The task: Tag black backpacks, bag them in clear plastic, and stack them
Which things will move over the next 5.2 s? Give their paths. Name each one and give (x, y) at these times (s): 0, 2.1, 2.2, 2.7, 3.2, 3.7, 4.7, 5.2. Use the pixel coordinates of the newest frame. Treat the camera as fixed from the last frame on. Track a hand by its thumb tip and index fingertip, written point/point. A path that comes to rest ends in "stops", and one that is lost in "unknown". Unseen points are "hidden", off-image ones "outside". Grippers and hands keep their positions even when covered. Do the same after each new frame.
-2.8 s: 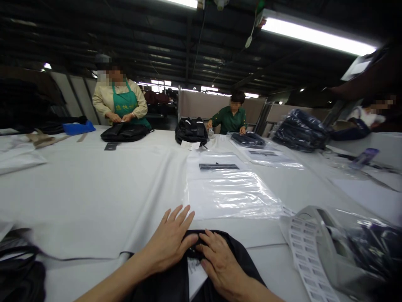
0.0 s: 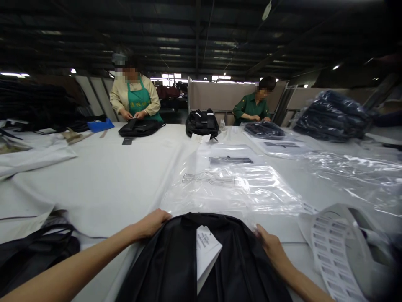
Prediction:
black backpack: (202, 264) (202, 264) (202, 264) (202, 264) (202, 264) (213, 269) (214, 273) (211, 269)
clear plastic bag: (210, 197) (202, 283) outside outside outside outside outside outside
left hand: (170, 227)/(168, 234) outside outside unknown
right hand: (252, 237)/(257, 243) outside outside unknown

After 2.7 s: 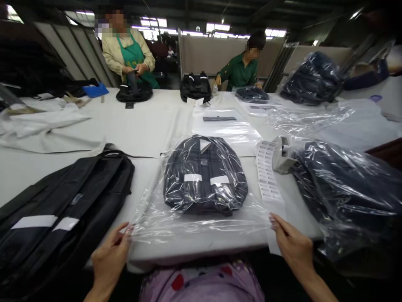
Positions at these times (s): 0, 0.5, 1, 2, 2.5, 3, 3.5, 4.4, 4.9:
clear plastic bag: (202, 189) (204, 199) (203, 190) (203, 189) (203, 188) (205, 185) (205, 178) (202, 175) (203, 175)
left hand: (132, 232)/(128, 229) (125, 259)/(131, 244) (191, 226)/(202, 224) (197, 233)/(200, 223) (193, 229)/(197, 225) (195, 226)/(196, 225) (196, 195)/(193, 205) (201, 200)/(218, 199) (200, 200)/(218, 198)
right hand: (270, 229)/(267, 221) (282, 242)/(279, 228) (226, 222)/(221, 223) (228, 225)/(226, 225) (233, 225)/(229, 224) (235, 221)/(226, 213) (229, 193)/(229, 202) (253, 206)/(249, 184) (259, 182)/(258, 184)

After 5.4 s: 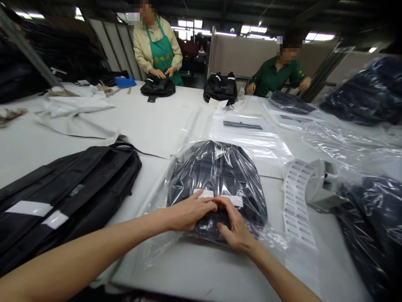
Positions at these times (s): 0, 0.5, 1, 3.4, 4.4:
clear plastic bag: (215, 195) (216, 196) (213, 195) (212, 192) (207, 192)
left hand: (199, 221)/(217, 217) (136, 293)/(153, 238) (149, 210)/(151, 218) (215, 234)/(235, 232) (219, 239)/(235, 232)
right hand: (219, 224)/(215, 203) (206, 223)/(209, 228) (209, 215)/(209, 223) (331, 213)/(326, 219) (232, 200)/(233, 206)

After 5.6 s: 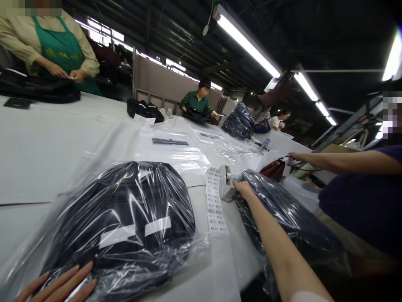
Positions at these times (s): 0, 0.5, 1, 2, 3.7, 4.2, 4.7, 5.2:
black backpack: hidden hidden (143, 225) (159, 223) (146, 216) (144, 231) (87, 231) (87, 231)
clear plastic bag: hidden hidden (141, 228) (157, 227) (146, 219) (144, 231) (89, 232) (89, 232)

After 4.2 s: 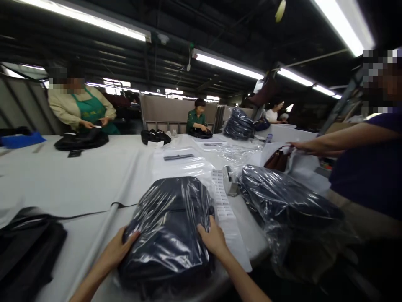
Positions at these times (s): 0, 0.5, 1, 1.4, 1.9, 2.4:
black backpack: (170, 231) (131, 232) stops
clear plastic bag: (170, 231) (132, 232) stops
strip of barcode labels: (221, 197) (221, 197) (219, 197) (220, 195) (218, 193) (208, 188)
right hand: (202, 224)/(208, 216) (236, 208)/(237, 214) (228, 214)/(231, 209) (229, 212)/(228, 208) (230, 208)/(229, 209) unknown

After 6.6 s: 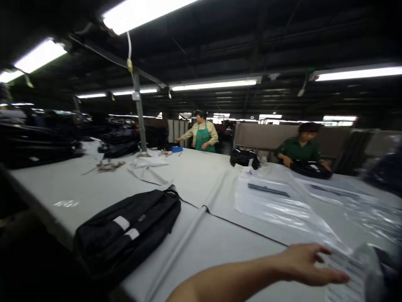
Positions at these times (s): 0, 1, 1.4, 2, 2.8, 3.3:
black backpack: (129, 231) (130, 218) (150, 228) (221, 279) (218, 266) (222, 258)
left hand: (369, 301)/(338, 258) (91, 226)/(89, 223) (98, 230)/(104, 223) (181, 241)/(179, 245) outside outside

